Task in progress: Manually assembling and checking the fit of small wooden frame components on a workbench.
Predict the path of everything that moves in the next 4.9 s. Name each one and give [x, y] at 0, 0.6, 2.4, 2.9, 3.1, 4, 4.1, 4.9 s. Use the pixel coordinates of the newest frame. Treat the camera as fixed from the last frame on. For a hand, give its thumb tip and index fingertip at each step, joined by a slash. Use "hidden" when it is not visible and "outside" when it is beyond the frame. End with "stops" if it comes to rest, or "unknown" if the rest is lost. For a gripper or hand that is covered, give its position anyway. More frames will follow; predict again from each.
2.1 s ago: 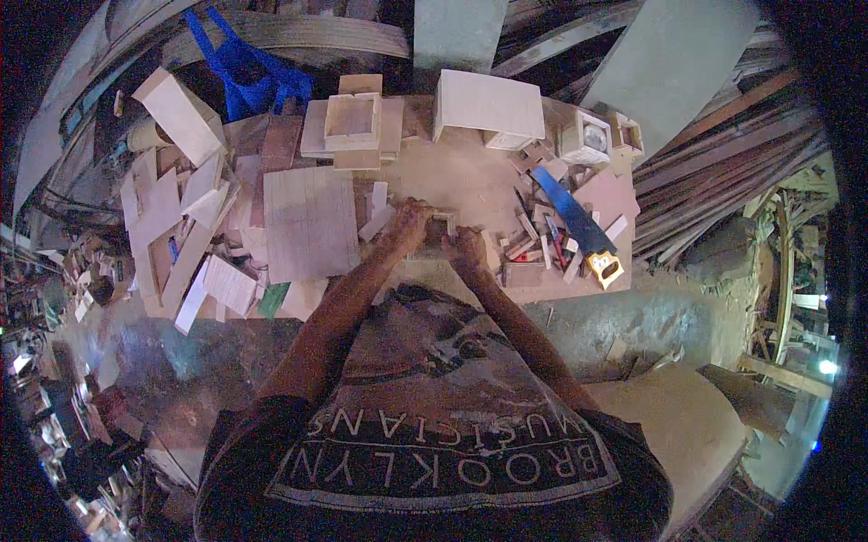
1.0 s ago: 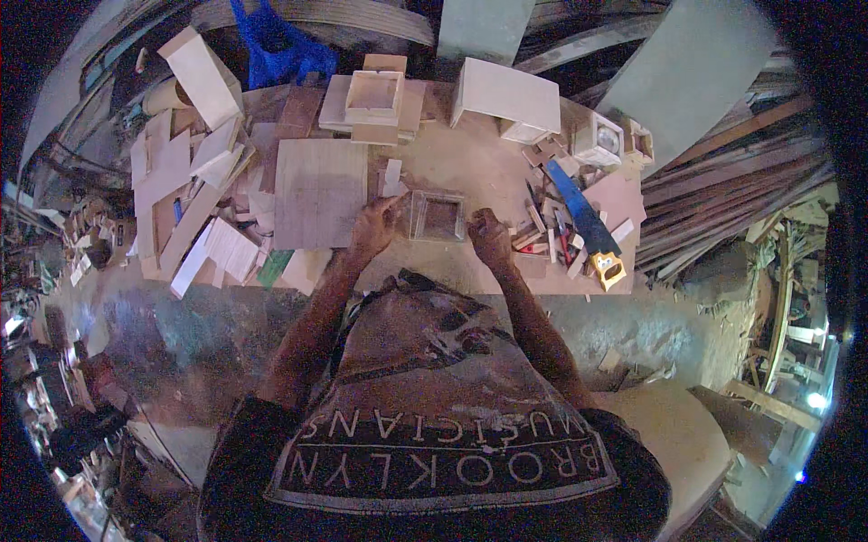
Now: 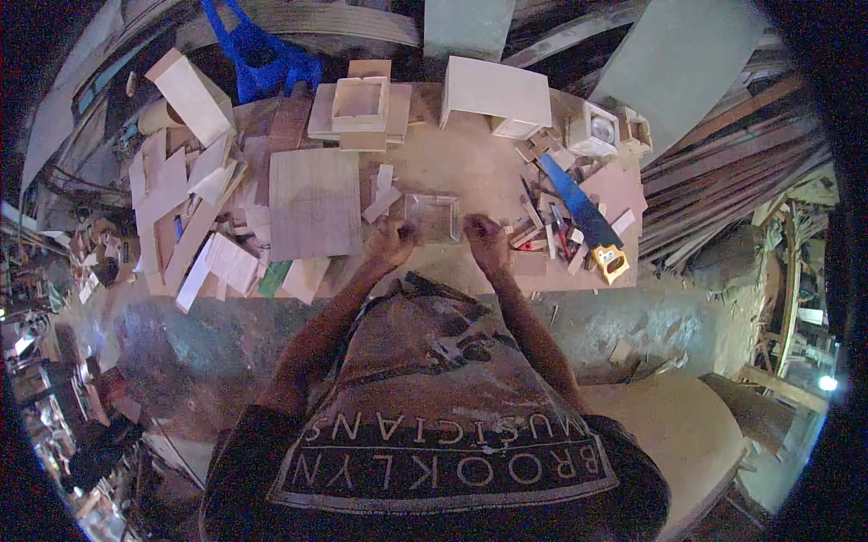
left hand: [414, 233]/[405, 225] [444, 236]/[442, 227] [415, 260]/[410, 250] [424, 239]/[429, 227] [429, 236]/[435, 226] [421, 237]/[424, 231] [422, 237]/[426, 230] [406, 232]/[405, 216]
right hand: [467, 225]/[472, 218] [471, 234]/[479, 210] [453, 241]/[463, 242] [457, 235]/[468, 237] [457, 236]/[469, 237] [456, 235]/[467, 238] [455, 234]/[466, 237] [434, 243]/[438, 239]

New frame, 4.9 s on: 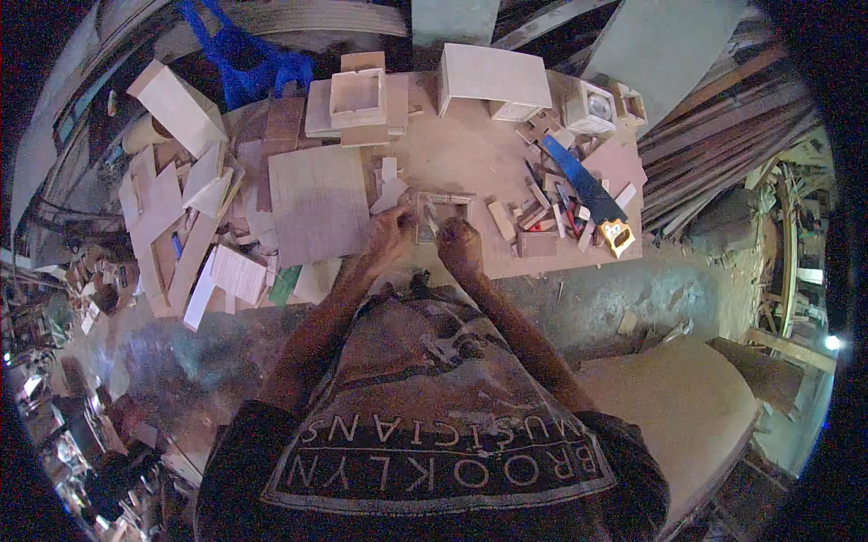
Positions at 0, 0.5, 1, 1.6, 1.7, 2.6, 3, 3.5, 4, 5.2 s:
left hand: [413, 223]/[410, 207] [426, 221]/[415, 203] [429, 211]/[415, 202] [423, 211]/[416, 210] [423, 209]/[415, 207] [424, 211]/[420, 206] [417, 240]/[420, 189] [415, 235]/[427, 189] [415, 237]/[427, 188] [405, 226]/[407, 189]
right hand: [443, 231]/[446, 227] [427, 230]/[427, 224] [433, 223]/[431, 209] [449, 201]/[448, 194] [448, 202]/[446, 195] [454, 200]/[450, 179] [470, 240]/[472, 191] [469, 245]/[468, 194] [469, 244]/[469, 195] [480, 230]/[484, 202]

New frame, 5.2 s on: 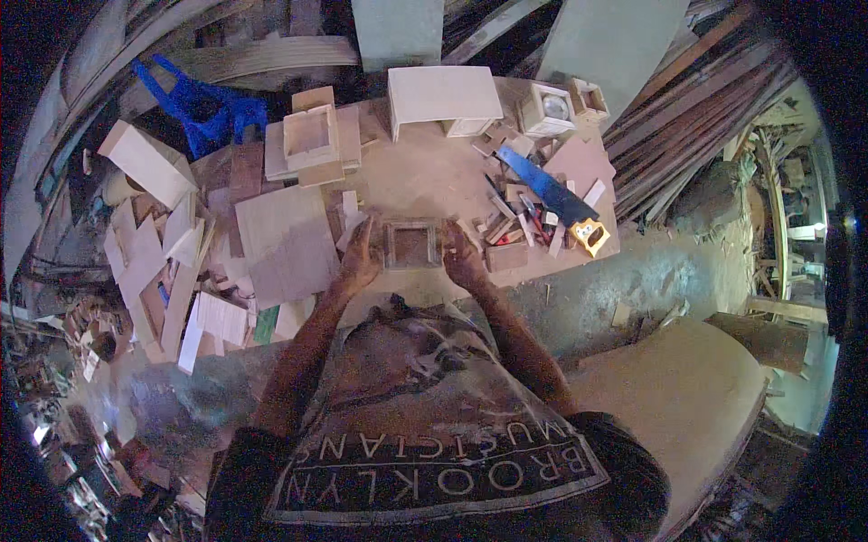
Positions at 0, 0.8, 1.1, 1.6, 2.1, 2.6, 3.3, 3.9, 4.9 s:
short wooden strip: [471, 235] [471, 235] [471, 235] [463, 243] [419, 273] [419, 266] stops
left hand: [378, 253]/[375, 217] [331, 248]/[323, 246] [344, 265]/[342, 267] [404, 285]/[399, 279] [401, 280]/[395, 269] [403, 263]/[402, 253] [402, 261]/[405, 248] [400, 266]/[384, 240] [401, 266]/[394, 252]
right hand: [451, 249]/[452, 221] [521, 212]/[525, 200] [482, 227]/[486, 217] [452, 252]/[457, 234] [439, 277]/[440, 266] [441, 263]/[446, 253] [436, 264]/[442, 257] [441, 260]/[448, 252] [445, 260]/[447, 252]

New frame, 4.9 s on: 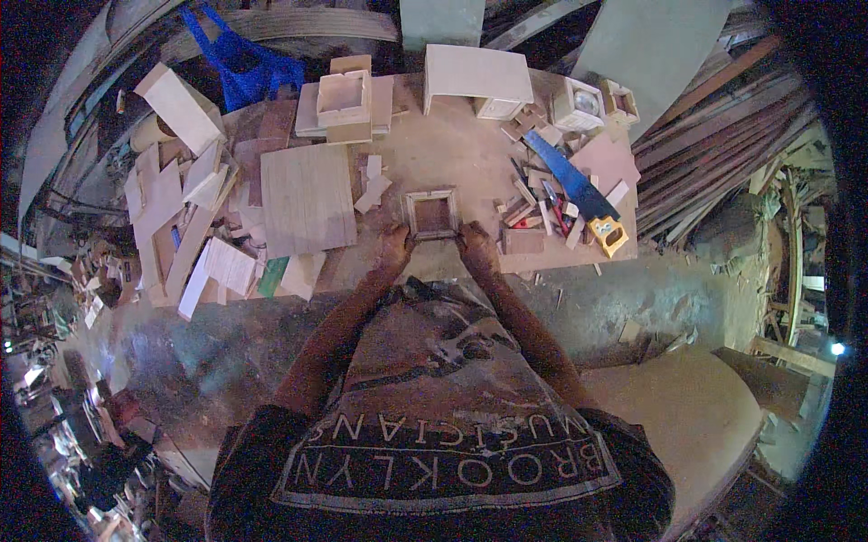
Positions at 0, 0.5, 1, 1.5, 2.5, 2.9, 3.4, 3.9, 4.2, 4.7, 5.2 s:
short pale wooden strip: [454, 213] [454, 213] [454, 213] [455, 214] [431, 193] [457, 188] [500, 161] [509, 143] [501, 141] [524, 169] [517, 189]
left hand: [414, 240]/[409, 225] [419, 240]/[409, 226] [389, 223]/[387, 208] [387, 243]/[384, 234] [446, 203]/[444, 189] [462, 211]/[452, 198] [492, 172]/[485, 171] [500, 154]/[495, 147] [494, 160]/[480, 141] [506, 174]/[496, 145] [501, 197]/[493, 162]
right hand: [459, 239]/[462, 231] [458, 237]/[462, 230] [479, 215]/[478, 204] [441, 239]/[442, 223] [591, 135]/[597, 128] [580, 111]/[589, 99] [581, 112]/[588, 97] [565, 110]/[573, 112] [574, 105]/[578, 102] [536, 175]/[530, 153] [540, 192]/[525, 173]

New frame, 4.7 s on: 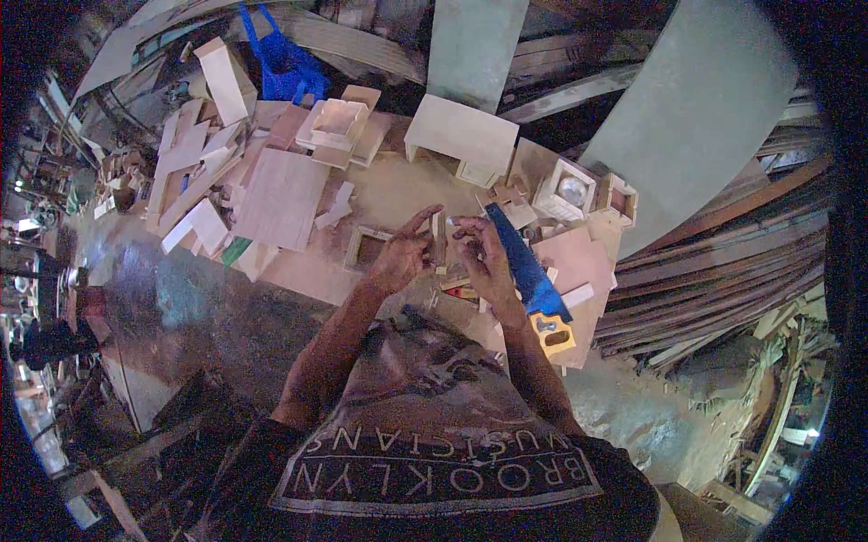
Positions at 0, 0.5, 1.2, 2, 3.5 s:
short pale wooden strip: [439, 236] [426, 249] [427, 255] [423, 257] [417, 244]
left hand: [431, 236]/[438, 207] [419, 257]/[424, 222] [421, 261]/[428, 233] [418, 269]/[423, 238] [415, 257]/[413, 224]
right hand: [466, 247]/[463, 223] [464, 266]/[450, 241] [465, 276]/[452, 249] [495, 276]/[491, 253] [449, 293]/[446, 265]

